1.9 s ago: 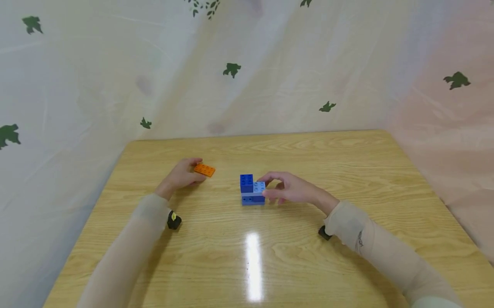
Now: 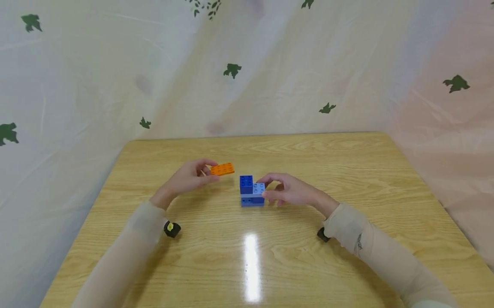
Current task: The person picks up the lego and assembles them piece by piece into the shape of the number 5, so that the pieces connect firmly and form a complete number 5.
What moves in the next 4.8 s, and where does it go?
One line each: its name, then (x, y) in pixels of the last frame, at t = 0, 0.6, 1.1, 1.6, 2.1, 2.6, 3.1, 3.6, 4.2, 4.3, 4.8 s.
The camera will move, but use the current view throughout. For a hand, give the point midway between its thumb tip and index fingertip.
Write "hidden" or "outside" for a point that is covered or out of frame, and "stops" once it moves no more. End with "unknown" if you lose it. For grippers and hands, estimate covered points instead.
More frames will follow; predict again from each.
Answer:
flat orange lego plate: (222, 169) (236, 171) (247, 178) (253, 178) stops
left hand: (219, 173) (233, 174) (241, 181) (248, 182) (249, 181) (248, 178) (249, 177) stops

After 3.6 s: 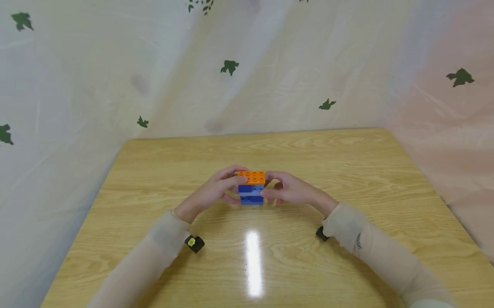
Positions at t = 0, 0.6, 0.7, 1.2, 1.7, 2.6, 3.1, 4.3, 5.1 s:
flat orange lego plate: (252, 177) (252, 178) (252, 177) (251, 177) (253, 177) (252, 177) (251, 165) (251, 161) (251, 165)
blue lego brick assembly: (252, 194) (252, 194) (252, 194) (251, 194) (253, 193) (252, 193) (251, 188) (253, 184) (255, 184)
left hand: (249, 176) (250, 176) (250, 176) (250, 175) (244, 175) (243, 181) (242, 173) (243, 167) (246, 173)
right hand: (261, 189) (262, 189) (262, 189) (260, 188) (262, 187) (262, 190) (261, 184) stops

